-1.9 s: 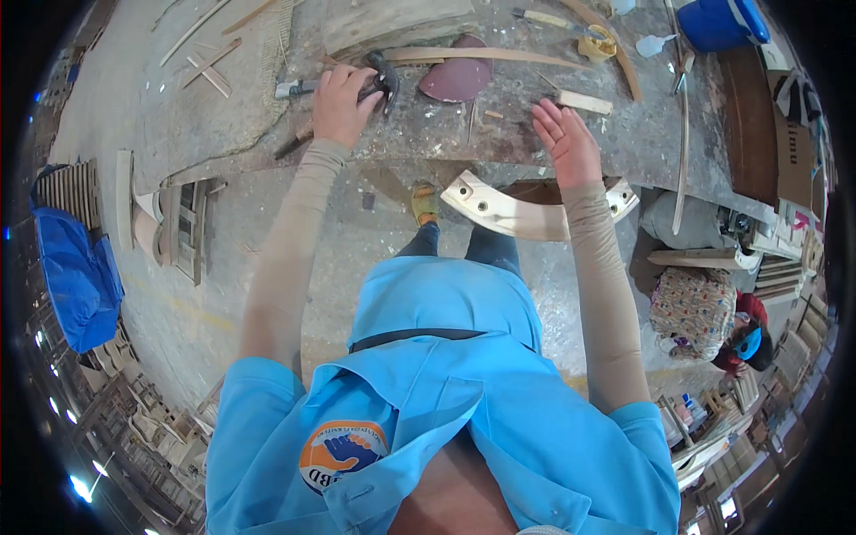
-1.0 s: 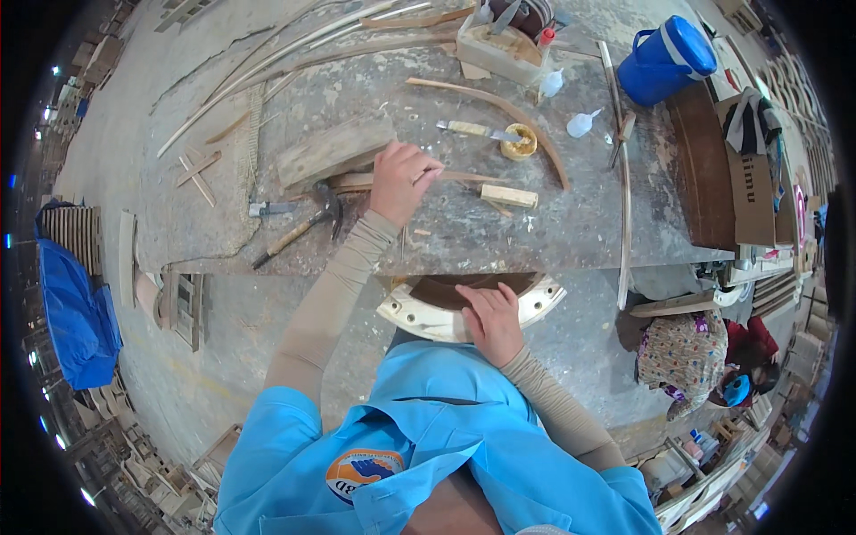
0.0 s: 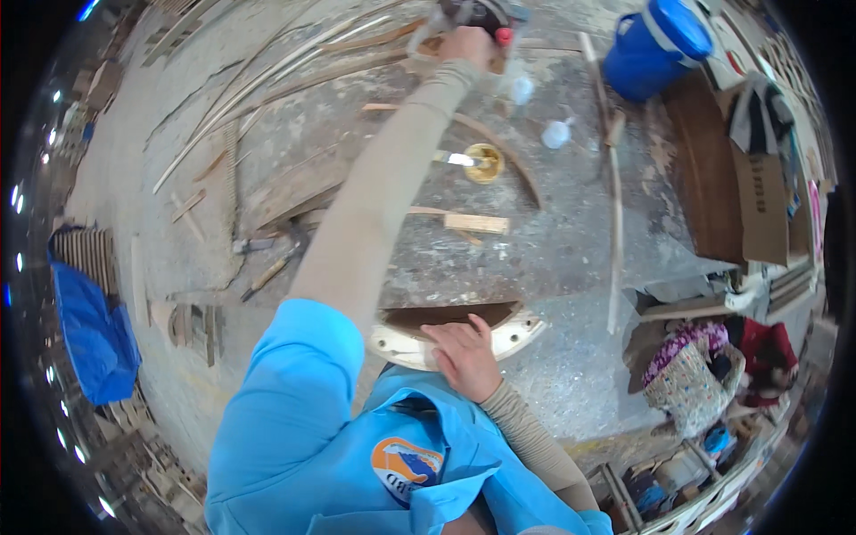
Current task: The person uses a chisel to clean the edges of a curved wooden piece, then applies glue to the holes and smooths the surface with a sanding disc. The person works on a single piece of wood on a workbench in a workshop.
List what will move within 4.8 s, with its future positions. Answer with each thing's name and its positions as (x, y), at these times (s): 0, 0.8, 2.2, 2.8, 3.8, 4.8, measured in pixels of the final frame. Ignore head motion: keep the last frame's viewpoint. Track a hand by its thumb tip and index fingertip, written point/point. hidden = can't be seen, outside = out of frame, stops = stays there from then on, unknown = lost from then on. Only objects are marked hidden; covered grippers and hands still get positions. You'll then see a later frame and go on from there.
curved wooden piece with holes: (452, 352) (460, 340) (460, 335) stops
left hand: (488, 54)/(481, 51) (344, 298)/(343, 292) (374, 317)/(372, 312) (336, 320)/(362, 313) (336, 316)/(365, 312) (342, 314)/(371, 313)
right hand: (438, 354)/(427, 328) (450, 337)/(444, 320) (451, 326)/(451, 317) stops

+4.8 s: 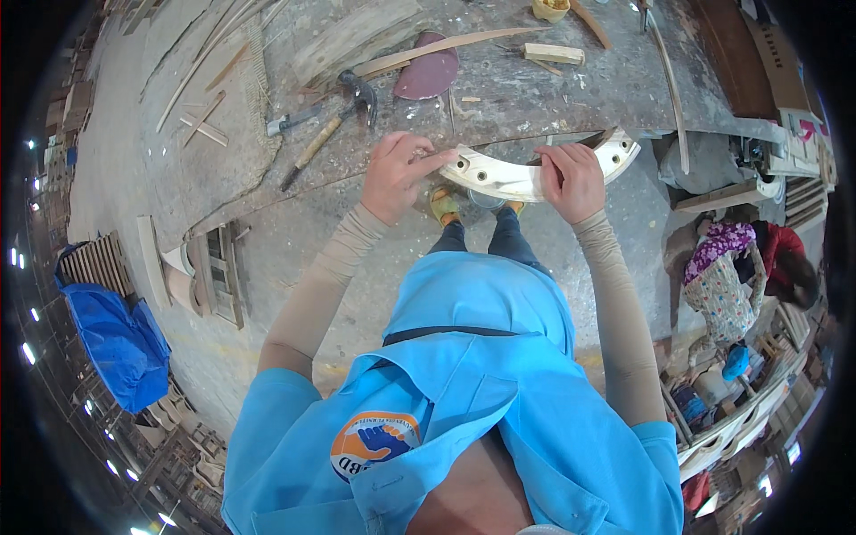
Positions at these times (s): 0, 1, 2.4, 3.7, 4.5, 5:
small white glue bottle: outside outside outside (374, 133) (394, 141) (401, 138)
left hand: (415, 169)/(455, 155) (424, 171)/(457, 158) (578, 1)/outside (376, 140)/(377, 119) (391, 134)/(395, 126) (403, 133)/(402, 122)
right hand: (547, 159)/(542, 153) (550, 159)/(544, 150) (532, 175)/(529, 163) (547, 149)/(543, 141) (553, 143)/(553, 138) (553, 143)/(553, 137)

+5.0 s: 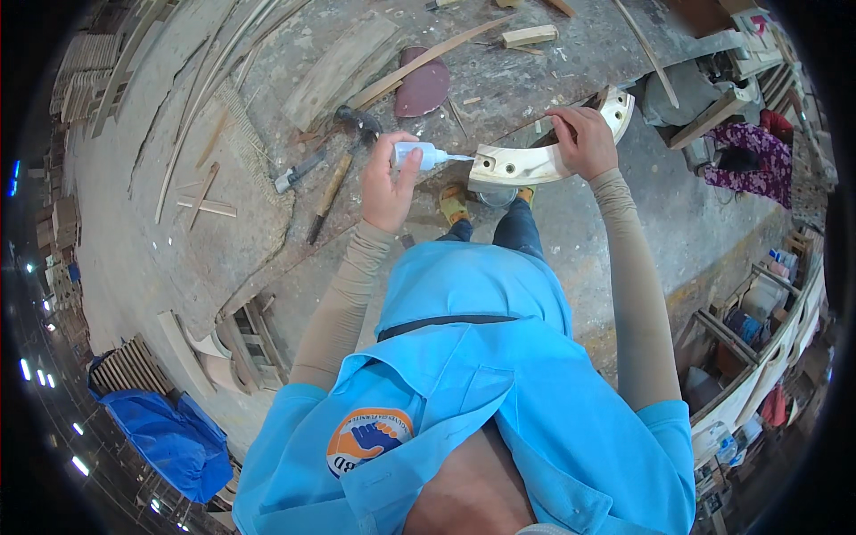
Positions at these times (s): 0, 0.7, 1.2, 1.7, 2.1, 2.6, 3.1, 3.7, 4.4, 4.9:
small white glue bottle: (417, 156) (426, 156) (421, 157) (417, 160) (418, 158) (416, 159) (416, 162) (386, 134) (429, 91) (444, 88)
left hand: (419, 150)/(413, 140) (430, 152)/(421, 141) (425, 152)/(416, 141) (421, 155)/(413, 144) (422, 153)/(413, 143) (421, 154)/(412, 143) (419, 157)/(411, 146) (376, 133)/(377, 124) (439, 107)/(410, 76) (452, 107)/(430, 76)

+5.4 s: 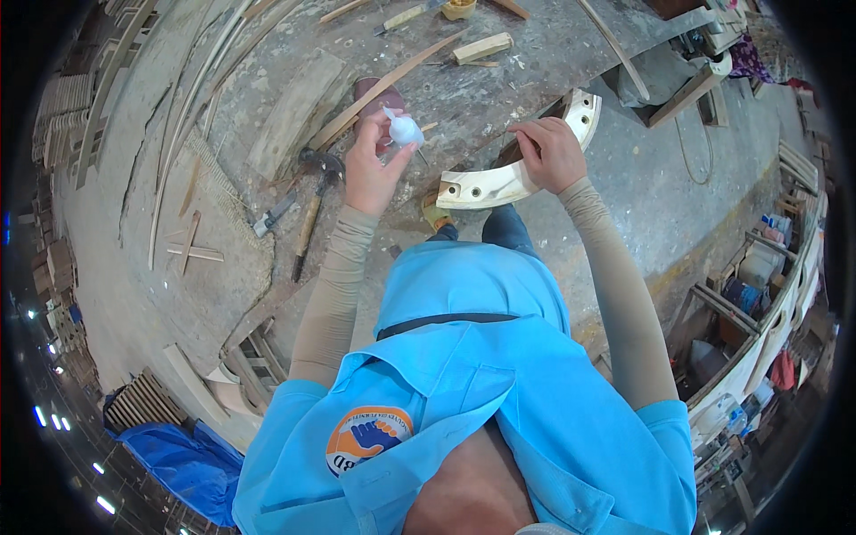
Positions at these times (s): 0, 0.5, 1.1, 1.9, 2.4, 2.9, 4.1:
curved wooden piece with holes: (527, 177) (526, 173) (540, 167) (536, 164) (543, 162) (524, 175) (524, 175)
small white glue bottle: (404, 131) (426, 100) stops
maroon sanding disc: (377, 98) (377, 98) (377, 98) (348, 139) (374, 177) (404, 198) (412, 182)
left hand: (415, 146)/(396, 115) (438, 117)/(427, 84) (382, 170)/(372, 144) (337, 146)/(337, 128) (333, 176)/(337, 162) (352, 189)/(340, 164) (373, 197)/(400, 171)
right hand: (521, 138)/(516, 132) (523, 134)/(518, 129) (531, 129)/(524, 127) (528, 128)/(523, 125) (529, 129)/(520, 113) (428, 199)/(418, 188) (444, 191)/(428, 184)

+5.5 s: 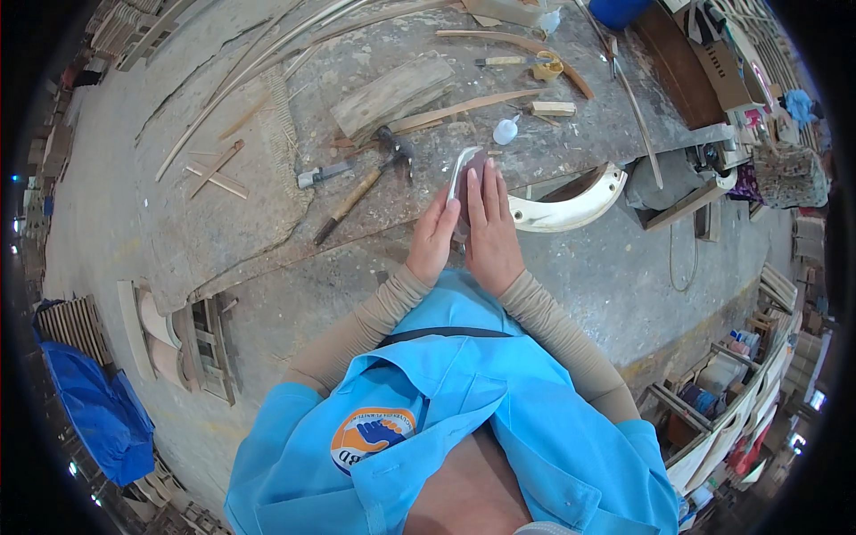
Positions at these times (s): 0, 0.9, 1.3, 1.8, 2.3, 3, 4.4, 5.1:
curved wooden piece with holes: (562, 214) (562, 214) (562, 214) (546, 222) (545, 225) (532, 223) (539, 229) (542, 233)
maroon sanding disc: (468, 185) (474, 217) (450, 195) (461, 214) (466, 211) (453, 205) (470, 206) (470, 213)
left hand: (455, 202)/(460, 179) (484, 218)/(489, 219) (459, 200)/(463, 183) (453, 215)/(475, 200) (464, 213)/(486, 203) (450, 210)/(476, 198) (466, 207)/(493, 205) (457, 211)/(494, 210)
right hand: (474, 225)/(474, 168) (490, 197)/(462, 191) (562, 175)/(559, 145) (586, 169)/(607, 155) (583, 172)/(604, 156) (575, 177)/(596, 156) (589, 180)/(606, 163) (593, 181)/(604, 165)

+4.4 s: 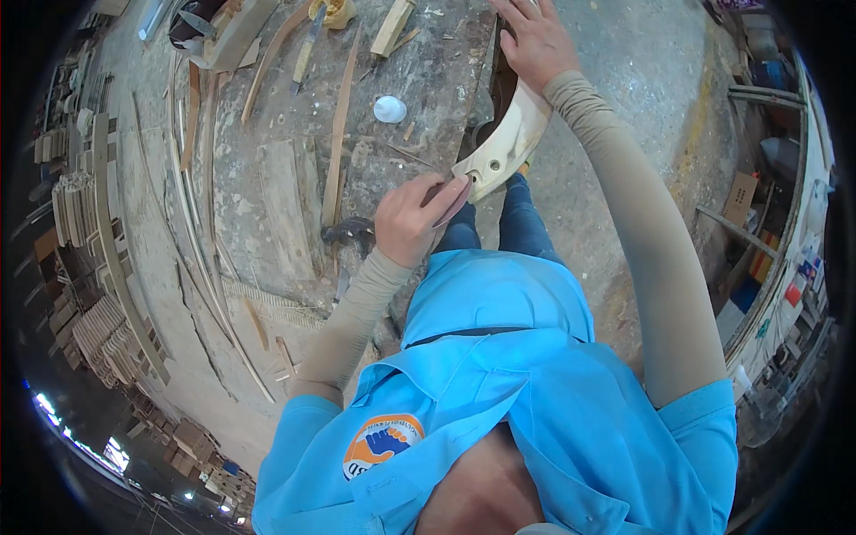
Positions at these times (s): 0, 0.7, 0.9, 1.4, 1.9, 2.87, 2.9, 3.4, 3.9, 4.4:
left hand: (449, 201)/(464, 179) (447, 210)/(471, 177) (447, 213)/(469, 179) (448, 215)/(469, 180) (454, 214)/(472, 179) (444, 211)/(464, 177) (445, 211)/(467, 176) (448, 218)/(467, 180) (442, 220)/(464, 182) (445, 213)/(470, 175)

